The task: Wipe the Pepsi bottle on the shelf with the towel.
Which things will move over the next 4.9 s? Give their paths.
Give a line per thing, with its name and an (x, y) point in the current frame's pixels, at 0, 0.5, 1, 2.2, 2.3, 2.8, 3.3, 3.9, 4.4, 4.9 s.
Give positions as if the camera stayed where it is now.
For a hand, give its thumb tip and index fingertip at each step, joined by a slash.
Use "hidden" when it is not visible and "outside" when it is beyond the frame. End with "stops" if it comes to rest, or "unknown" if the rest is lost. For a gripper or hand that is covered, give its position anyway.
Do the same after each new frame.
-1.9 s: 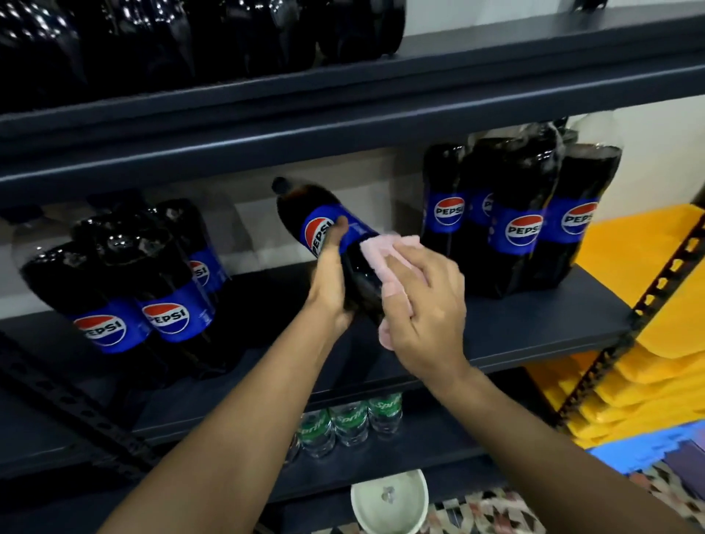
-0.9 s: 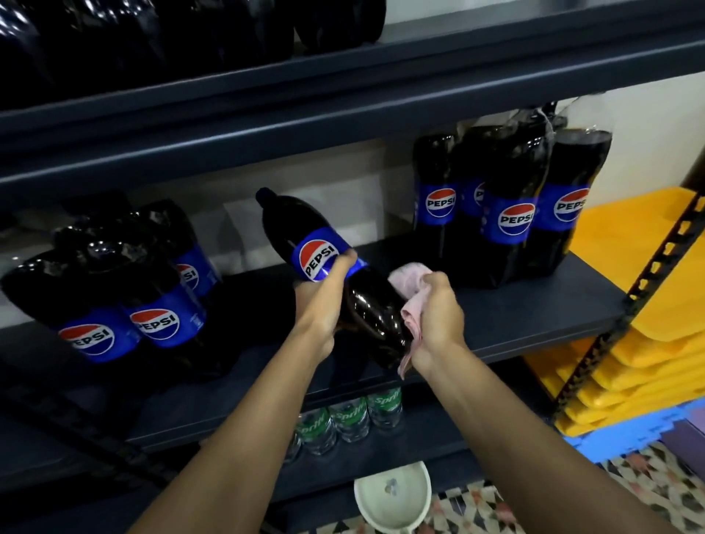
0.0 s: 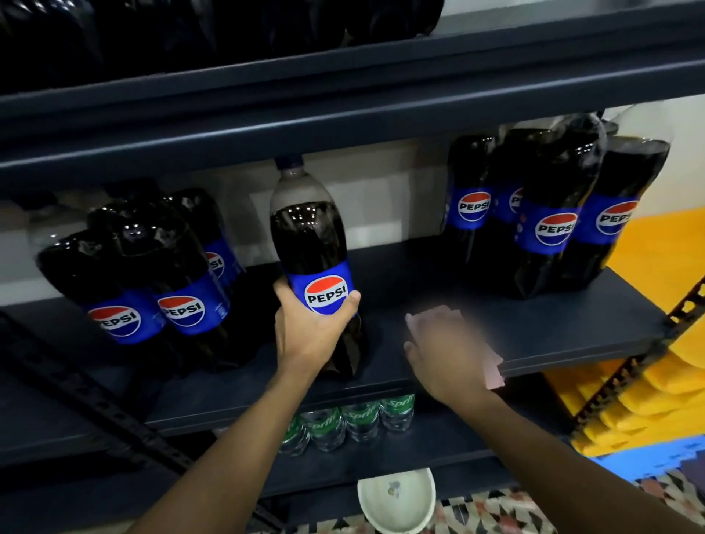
large Pepsi bottle: (319, 275) (322, 283) (295, 269) (260, 249) stops
large Pepsi bottle: (469, 201) (469, 201) (469, 201) (469, 201) (469, 201) (469, 201) (472, 197) (425, 209) (342, 262) (328, 284)
left hand: (356, 294)/(304, 282) (347, 322)/(303, 288) (307, 316)/(279, 302) (284, 307)/(270, 291) (285, 309)/(270, 291) (334, 303)/(333, 298) (465, 220)/(447, 213) (436, 214)/(413, 212) (355, 285)/(332, 263) (342, 312)/(306, 280)
right hand: (409, 345)/(423, 335) (347, 328)/(357, 283) (314, 317)/(327, 285) (277, 280)/(283, 264) (276, 280)/(283, 262) (342, 273)/(348, 265) (476, 233)/(485, 225) (433, 226)/(441, 229) (357, 284)/(370, 278) (379, 335)/(388, 308)

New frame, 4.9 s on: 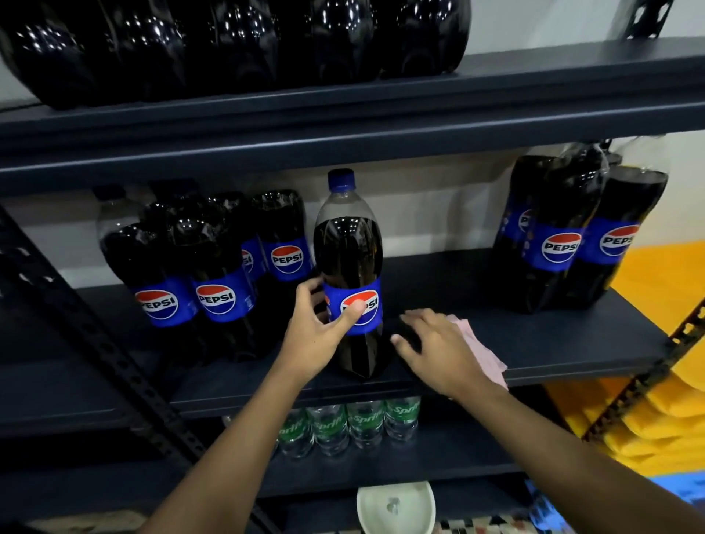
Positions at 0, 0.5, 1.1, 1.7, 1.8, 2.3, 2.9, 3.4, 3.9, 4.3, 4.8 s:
pink towel: (480, 355) (481, 358) (354, 214) (329, 205) (338, 211) (373, 340) (363, 242) (379, 343) (350, 244) (372, 332) (355, 243)
left hand: (362, 307)/(329, 278) (362, 306)/(329, 279) (364, 307)/(334, 279) (310, 229)/(347, 234) (319, 230)/(354, 229) (314, 231)/(344, 235) (322, 234)/(363, 234) (329, 227)/(353, 247) (316, 222)/(356, 232) (332, 223)/(353, 238) (310, 220)/(353, 228)
right hand: (392, 335)/(401, 312) (420, 333)/(426, 314) (344, 233)/(345, 189) (324, 182)/(334, 219) (338, 192)/(331, 203) (381, 327)/(391, 296) (369, 212)/(354, 213) (392, 307)/(377, 293) (359, 192)/(342, 193) (388, 305)/(376, 288) (368, 183)/(346, 207)

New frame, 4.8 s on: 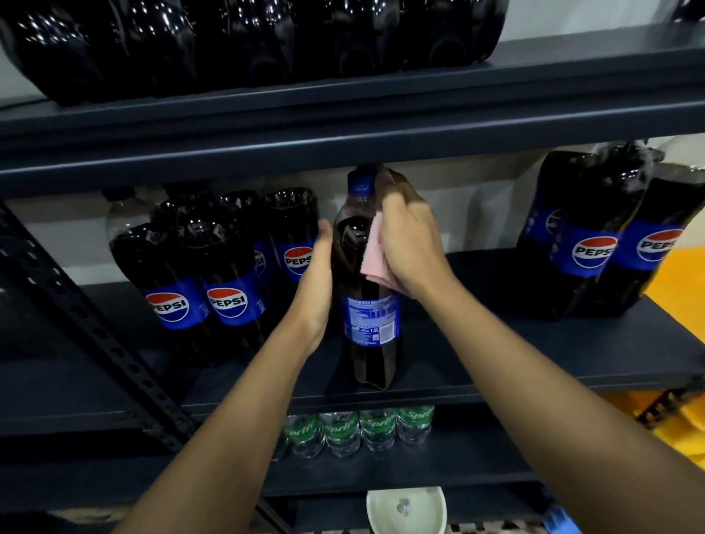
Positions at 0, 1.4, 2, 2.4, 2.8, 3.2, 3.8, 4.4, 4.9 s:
pink towel: (377, 251) (390, 261) (381, 307) (371, 256) (390, 345) (374, 257) (385, 350) (375, 263) (403, 356)
left hand: (326, 223)/(372, 231) (364, 235)/(380, 246) (344, 236)/(375, 246) (346, 235)/(374, 242) (365, 256)/(347, 251) (345, 239)/(365, 243) (357, 251)/(339, 255) (347, 268)/(364, 273) (414, 314)/(367, 291)
right hand: (390, 184)/(366, 210) (394, 240)/(390, 222) (409, 261)/(404, 235) (377, 202)/(360, 221) (406, 315)/(391, 295) (386, 191)/(362, 221) (396, 325)/(400, 296) (384, 190)/(360, 212) (417, 309)/(396, 298)

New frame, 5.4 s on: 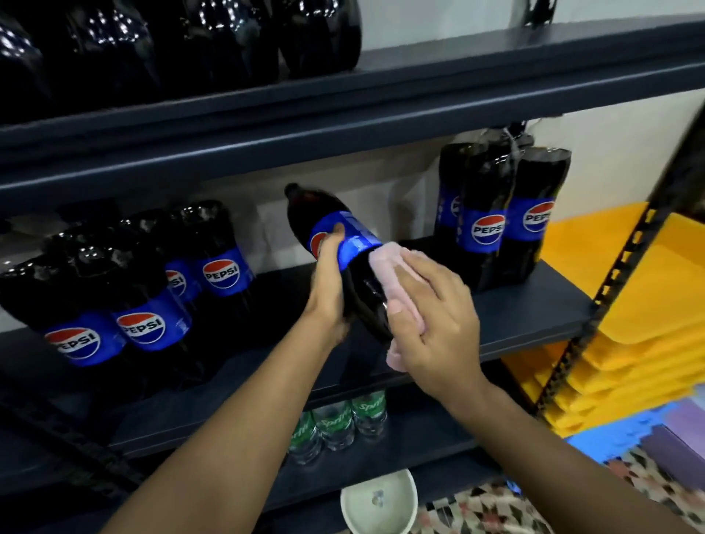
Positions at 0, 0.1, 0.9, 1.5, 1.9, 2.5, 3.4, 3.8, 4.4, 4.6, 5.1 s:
pink towel: (394, 286) (394, 270) (423, 293) (417, 318) (423, 335) (416, 345) stops
large Pepsi bottle: (344, 251) (357, 249) (341, 279) (296, 286) (271, 281) (261, 293) (205, 290) stops
left hand: (347, 227)/(376, 257) (345, 227)/(400, 250) (352, 245)/(357, 271) (318, 275)/(278, 284) (308, 294)/(258, 287) (289, 352)/(251, 326) (222, 347)/(199, 343) (226, 346)/(203, 343) (246, 348)/(234, 350) (319, 316)/(316, 320) (468, 238)/(450, 225)
right hand: (397, 296)/(389, 262) (395, 281)/(388, 252) (432, 266)/(416, 272) (401, 311)/(401, 299) (379, 341)/(386, 322) (295, 364)/(308, 316) (240, 345)/(252, 306) (241, 345)/(251, 305) (261, 339)/(273, 312) (331, 303)/(334, 294) (483, 243)/(495, 233)

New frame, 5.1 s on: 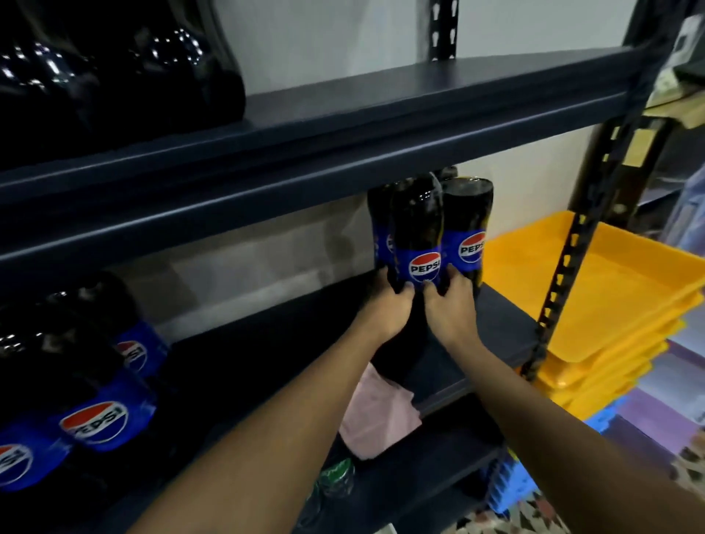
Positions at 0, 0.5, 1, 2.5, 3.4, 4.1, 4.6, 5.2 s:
pink towel: (377, 412) (377, 412) (377, 412) (354, 401) (122, 370) (201, 385) (230, 416) (243, 385)
large Pepsi bottle: (420, 253) (385, 264) (273, 301) (204, 381) (205, 391) (217, 380) stops
left hand: (407, 280)/(388, 265) (383, 275)/(370, 265) (273, 318)/(264, 309) (223, 427)/(183, 394) (125, 367)/(192, 347) (147, 337)/(211, 316) (159, 336)/(219, 327) (149, 340)/(220, 324)
right hand: (423, 283)/(435, 268) (385, 284)/(402, 273) (283, 325)/(295, 313) (307, 378)/(305, 360) (108, 294)/(136, 320) (199, 363)/(220, 306) (256, 367)/(264, 329) (242, 373)/(253, 324)

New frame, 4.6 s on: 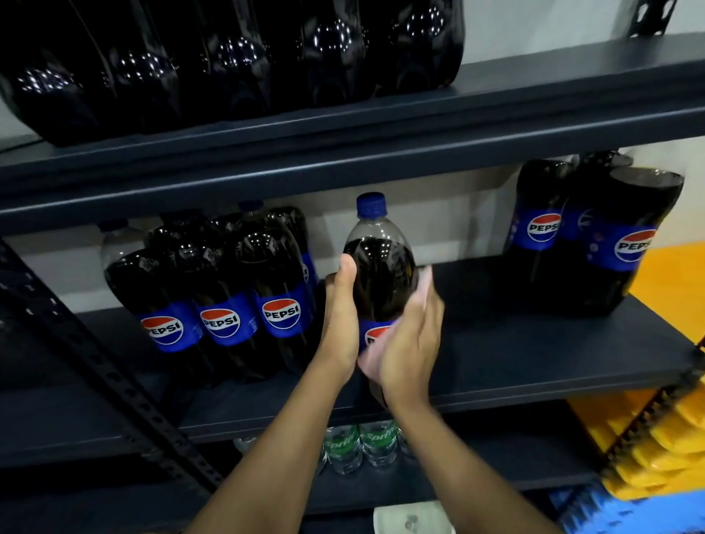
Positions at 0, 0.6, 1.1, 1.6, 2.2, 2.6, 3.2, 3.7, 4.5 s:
pink towel: (394, 328) (410, 306) (385, 280) (404, 294) (393, 287) (392, 258) (397, 329) (392, 249) (390, 263)
left hand: (360, 251)/(379, 264) (358, 251)/(388, 258) (347, 252)/(387, 254) (374, 246)/(378, 258) (350, 242)/(384, 249) (368, 247)/(374, 254) (354, 248)/(386, 253) (369, 242)/(380, 255) (345, 243)/(384, 247)
right hand: (421, 296)/(422, 271) (406, 298)/(418, 263) (415, 230)/(390, 235) (406, 284)/(414, 254) (412, 240)/(385, 242) (400, 239)/(384, 234) (415, 287)/(397, 273) (396, 235)/(386, 214) (395, 209)/(378, 216)

